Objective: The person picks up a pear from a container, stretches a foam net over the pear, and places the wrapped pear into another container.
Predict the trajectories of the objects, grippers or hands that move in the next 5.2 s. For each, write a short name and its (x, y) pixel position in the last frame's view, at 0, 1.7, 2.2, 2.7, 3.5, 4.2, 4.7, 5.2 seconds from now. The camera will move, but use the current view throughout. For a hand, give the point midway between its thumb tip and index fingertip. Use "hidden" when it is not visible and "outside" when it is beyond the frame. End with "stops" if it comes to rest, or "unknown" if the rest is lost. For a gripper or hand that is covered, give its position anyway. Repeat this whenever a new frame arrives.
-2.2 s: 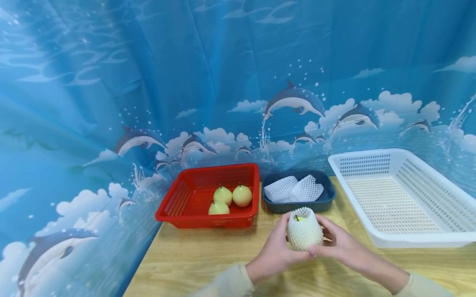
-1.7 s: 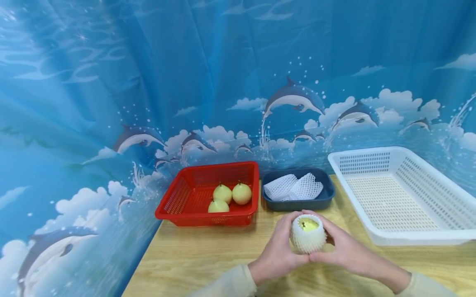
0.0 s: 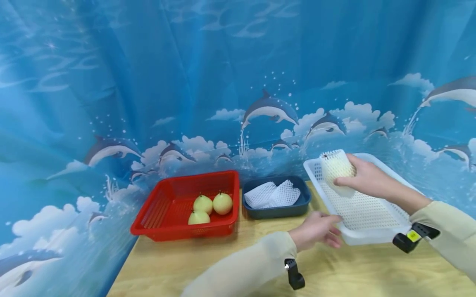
pear wrapped in white foam net: (338, 171) (342, 175) hidden hidden (350, 181) stops
left hand: (341, 221) (348, 222) (349, 220) (349, 221) (349, 223) (346, 224) (338, 222) (319, 220)
right hand: (333, 170) (349, 181) unknown

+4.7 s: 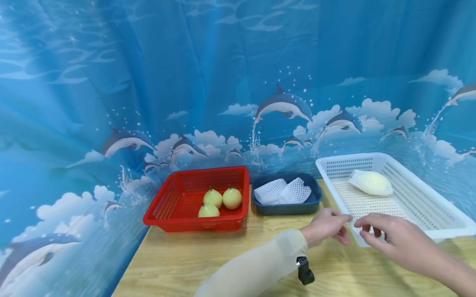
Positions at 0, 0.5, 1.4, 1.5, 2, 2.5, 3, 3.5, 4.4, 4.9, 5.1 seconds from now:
left hand: (351, 222) (332, 220) (279, 229) (271, 227) (234, 218) (197, 209) (166, 205) (151, 209) (153, 220) stops
right hand: (355, 231) (347, 241) (332, 251) (331, 252) (326, 253) (323, 254) (321, 254) (316, 254) (263, 223) (239, 197) (233, 191)

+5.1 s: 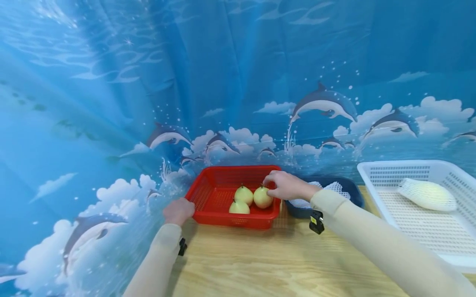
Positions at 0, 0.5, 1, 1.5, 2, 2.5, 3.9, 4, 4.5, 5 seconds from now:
yellow pear: (263, 197) (263, 197) (263, 197) (262, 199) (261, 199) (261, 199) (266, 189) (268, 188) (288, 206) (308, 234)
right hand: (264, 190) (254, 185) (252, 187) (254, 196) (257, 200) (260, 202) (259, 189) (261, 189) (282, 208) (303, 237)

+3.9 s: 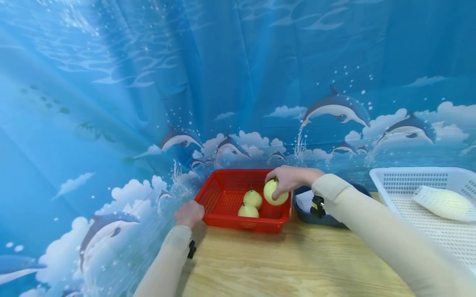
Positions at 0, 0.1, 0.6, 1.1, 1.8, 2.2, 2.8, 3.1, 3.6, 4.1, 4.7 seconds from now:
yellow pear: (276, 192) (278, 192) (299, 210) (320, 239) (330, 250) stops
left hand: (199, 212) (198, 212) (198, 212) (199, 212) (198, 212) (198, 212) (198, 213) (198, 211) (203, 196) (240, 200) (283, 220)
right hand: (268, 192) (271, 192) (293, 211) (313, 242) (323, 250) (321, 247) (321, 247) (320, 245) (323, 246) (328, 248) (338, 248)

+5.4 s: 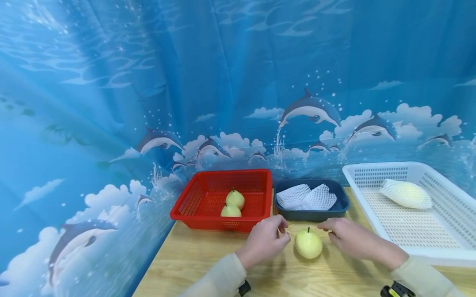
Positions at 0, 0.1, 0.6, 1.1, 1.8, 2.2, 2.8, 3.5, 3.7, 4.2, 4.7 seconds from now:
white foam net: (319, 199) (319, 199) (319, 199) (319, 199) (315, 202) (314, 200) (305, 194) (298, 219) (299, 227) (302, 241) (301, 244)
left hand: (288, 232) (288, 233) (290, 236) (288, 238) (286, 240) (285, 241) (286, 238) (292, 215) (291, 210) (293, 223) (296, 229)
right hand: (323, 230) (323, 227) (314, 204) (307, 193) (314, 199) (314, 193) (313, 181) (301, 206) (295, 215) (290, 230) (290, 221)

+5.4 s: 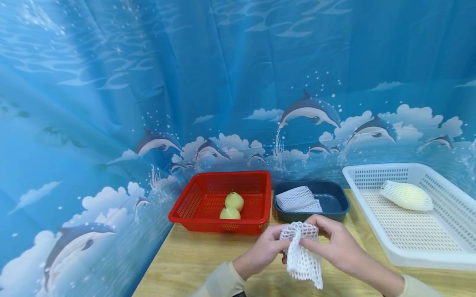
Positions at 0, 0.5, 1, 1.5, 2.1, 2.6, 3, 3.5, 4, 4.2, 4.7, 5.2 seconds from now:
white foam net: (303, 253) (311, 249) (315, 238) (314, 238) (310, 237) (311, 243) (311, 243) (311, 236) (311, 241) stops
left hand: (299, 241) (300, 239) (299, 230) (297, 228) (294, 230) (295, 236) (295, 235) (294, 228) (294, 236) (293, 238) (289, 244) (304, 240)
right hand: (300, 236) (314, 231) (317, 225) (318, 226) (317, 229) (317, 233) (315, 232) (318, 224) (317, 231) (317, 235) stops

